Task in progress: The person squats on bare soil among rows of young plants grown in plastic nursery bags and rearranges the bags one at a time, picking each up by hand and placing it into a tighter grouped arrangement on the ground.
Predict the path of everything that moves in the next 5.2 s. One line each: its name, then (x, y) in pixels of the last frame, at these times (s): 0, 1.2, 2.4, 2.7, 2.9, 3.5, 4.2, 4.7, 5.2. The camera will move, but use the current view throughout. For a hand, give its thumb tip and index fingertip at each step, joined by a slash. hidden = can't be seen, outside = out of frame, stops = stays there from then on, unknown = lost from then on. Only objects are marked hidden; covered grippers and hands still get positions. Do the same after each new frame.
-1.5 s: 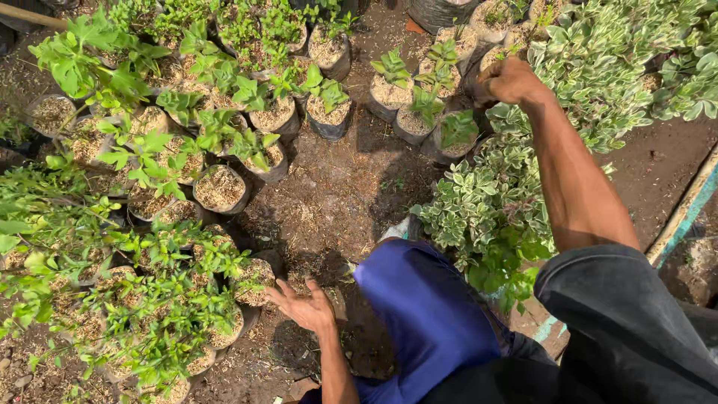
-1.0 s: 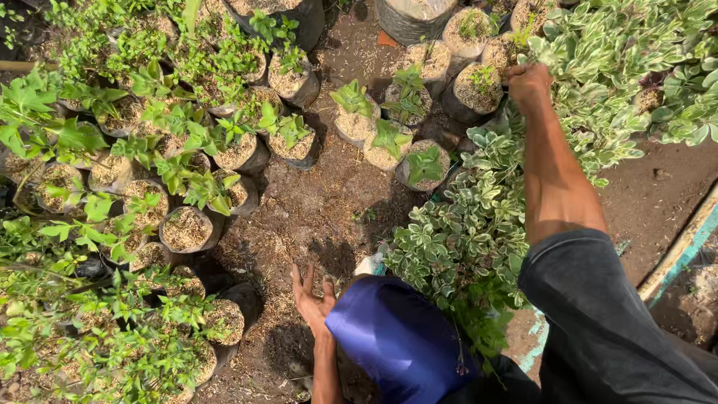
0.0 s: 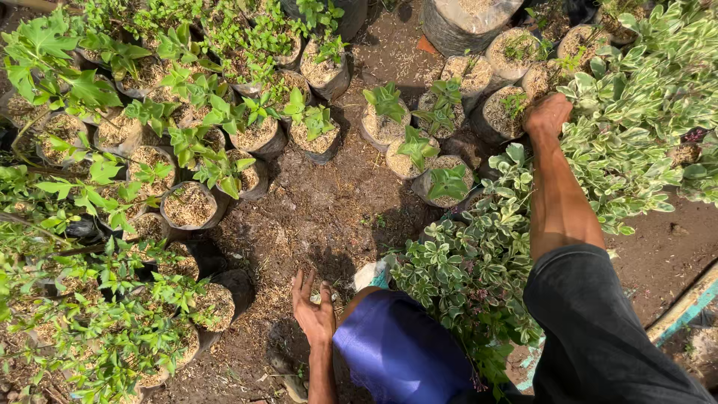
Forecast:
nursery bag with small green sprig: (503, 114) (291, 282) (258, 260) stops
nursery bag with tiny yellow-green seedling: (541, 82) (277, 228) (210, 241) (212, 237) stops
left hand: (322, 285)/(297, 271) (252, 326)/(257, 315) (245, 288)/(248, 286) (242, 279)/(256, 279) (240, 278)/(257, 279) (235, 283)/(257, 286) (241, 280)/(260, 281) stops
right hand: (534, 95)/(534, 100) (279, 261)/(275, 260) (189, 254)/(200, 253) (191, 247)/(209, 242) (216, 261)/(233, 246) (253, 267)/(245, 258) (256, 253)/(262, 251) (266, 249)/(270, 248) (266, 258)/(263, 254)

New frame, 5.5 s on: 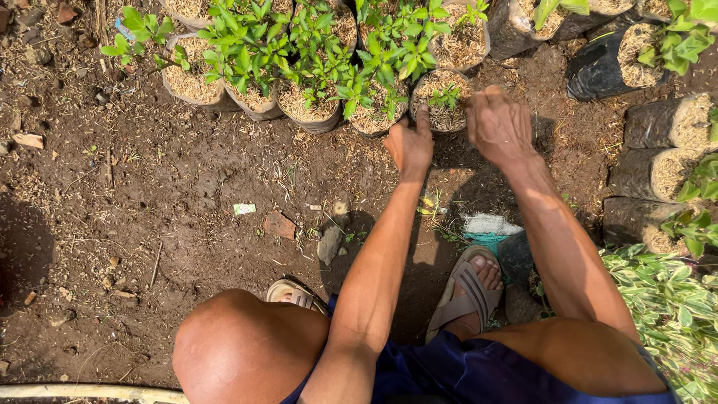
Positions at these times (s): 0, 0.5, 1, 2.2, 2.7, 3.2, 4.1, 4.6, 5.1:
black nursery bag with broad-leaved plant: (615, 61) (615, 61) (615, 61) (617, 76) (623, 125) (576, 88) (529, 127) (542, 135) (573, 150)
left hand: (424, 106)/(425, 127) (424, 107)/(425, 128) (419, 105)/(411, 126) (418, 109)/(406, 122) (581, 148)/(562, 85) (507, 81)/(515, 47) (488, 67)/(487, 49) (496, 65)/(497, 50) (491, 111)/(494, 111)
right hand: (475, 107)/(476, 105) (472, 117)/(474, 118) (482, 142)/(490, 123) (638, 83)/(646, 94) (696, 168)/(711, 181) (716, 121)/outside (605, 156)/(628, 157) (612, 161)/(636, 157) (622, 172)/(636, 179)

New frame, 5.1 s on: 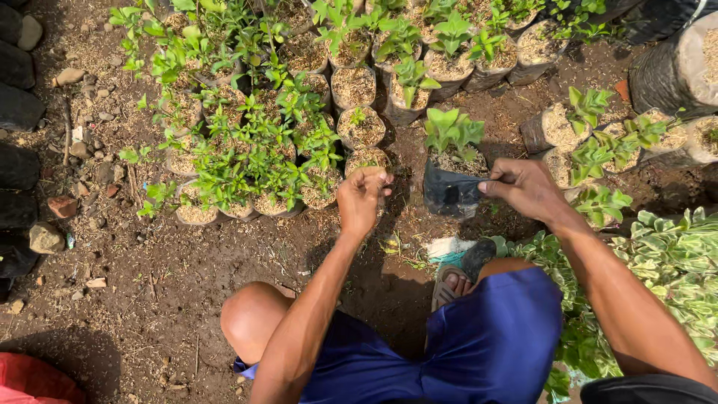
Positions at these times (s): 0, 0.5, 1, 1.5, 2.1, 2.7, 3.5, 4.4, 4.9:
black nursery bag with broad-leaved plant: (455, 180) (460, 141) (452, 145) (485, 115) (454, 141) stops
nursery bag with tall thin-stemmed plant: (491, 63) (491, 63) (491, 63) (491, 63) (491, 63) (493, 60) (434, 192) (411, 204) (408, 203)
left hand: (383, 175)/(386, 174) (391, 204)/(389, 208) (425, 198)/(408, 198) (396, 256)/(387, 256) (421, 224)/(413, 222) (412, 222)/(421, 222) (374, 233)/(374, 232) (388, 208)/(387, 213) (387, 201)/(385, 200)
right hand: (481, 187)/(494, 188) (477, 154)/(481, 155) (474, 146)/(485, 134) (500, 130)/(498, 120) (477, 94)/(482, 75) (490, 70)/(495, 74) (480, 208)/(475, 198) (436, 189)/(440, 184) (470, 152)/(466, 143)

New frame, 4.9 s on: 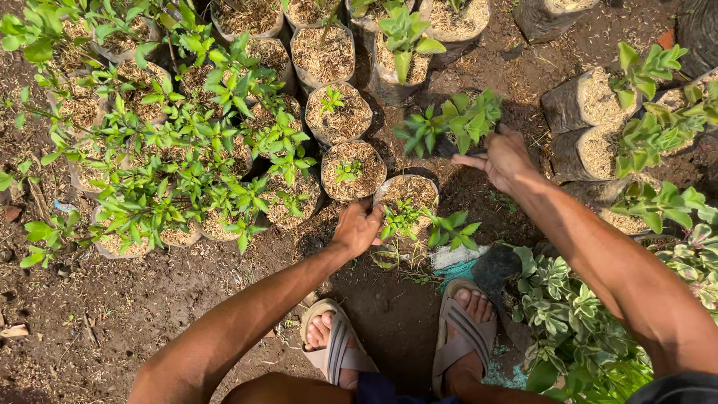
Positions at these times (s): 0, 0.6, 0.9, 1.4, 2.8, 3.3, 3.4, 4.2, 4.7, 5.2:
black nursery bag with broad-leaved plant: (466, 128) (495, 100) stops
nursery bag with tall thin-stemmed plant: (406, 206) (407, 209) (416, 203) (420, 162) stops
nursery bag with long pale-leaved plant: (401, 62) (401, 62) (401, 62) (401, 62) (388, 36) (385, 22) (385, 29) (387, 36) stops
left hand: (380, 206)/(377, 202) (380, 205)/(376, 227) (385, 198)/(389, 211) (403, 188)/(387, 172) (364, 50)/(357, 55) (362, 40)/(354, 37) (363, 48)/(351, 41) (370, 60)/(368, 65) (398, 136)/(407, 125) (399, 149)/(412, 121)
right hand: (487, 137)/(479, 123) (491, 140)/(481, 136) (444, 189)/(444, 187) (441, 142)/(440, 142) (404, 41)/(408, 32) (399, 35)/(398, 27) (399, 36)/(395, 33) (450, 44)/(450, 37) (461, 187)/(451, 163) (447, 174)/(446, 148)

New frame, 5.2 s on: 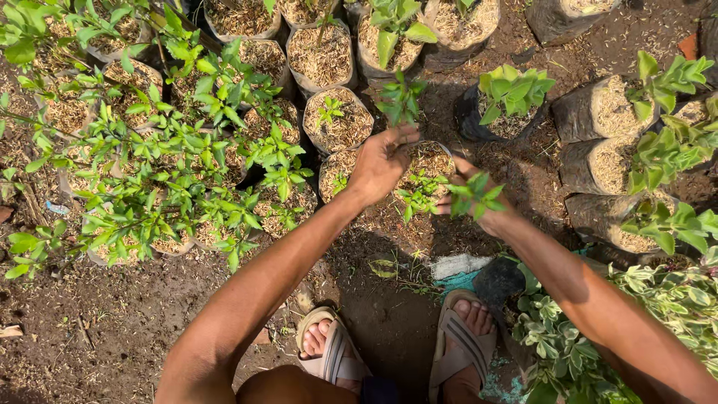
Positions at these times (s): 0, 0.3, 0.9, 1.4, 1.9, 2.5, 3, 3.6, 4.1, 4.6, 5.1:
black nursery bag with broad-leaved plant: (501, 110) (501, 110) (501, 110) (501, 110) (498, 110) (451, 84) (450, 81) (458, 89) stops
nursery bag with tall thin-stemmed plant: (426, 172) (429, 169) (404, 118) (393, 103) stops
left hand: (401, 159)/(415, 130) (418, 172)/(438, 132) (369, 72)/(379, 61) (397, 170)/(393, 132) (449, 131)/(443, 78) (435, 128)/(429, 71) (432, 133)/(431, 80) (449, 159)/(458, 129) (454, 160)/(465, 138) (462, 167)/(479, 144) (464, 164)/(482, 140)
right hand: (451, 185)/(450, 156) (444, 192)/(446, 159) (427, 119)/(426, 109) (434, 120)/(421, 120) (517, 125)/(522, 109) (460, 105)/(458, 86) (455, 102)/(468, 93) (537, 96)/(555, 76) (549, 24)/outside (522, 24)/outside (514, 23)/outside

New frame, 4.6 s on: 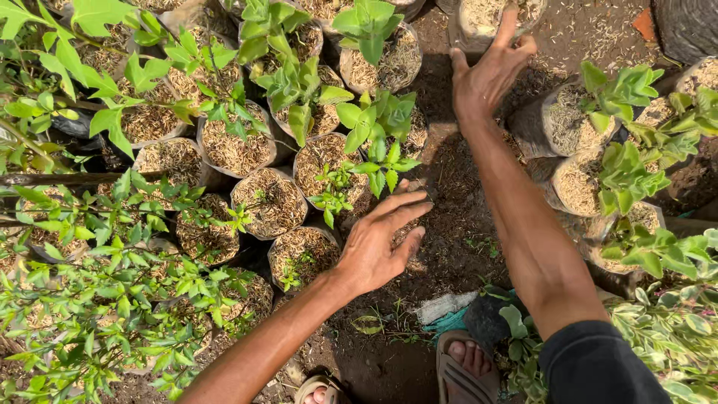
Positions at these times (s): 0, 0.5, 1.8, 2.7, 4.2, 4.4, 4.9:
grey nursery bag with fuzzy-leaved plant: (559, 121) (559, 121) (469, 191) (424, 239) (427, 230) (427, 229) (427, 237)
left hand: (415, 236)/(428, 208) (416, 234)/(428, 205) (410, 249)/(399, 209) (415, 238)/(400, 211) stops
right hand: (456, 46)/outside (448, 45)/(508, 3) (482, 227)/(490, 232) (449, 268)/(450, 253) (410, 278)/(407, 267) (412, 280)/(413, 274) (429, 314)/(424, 301)

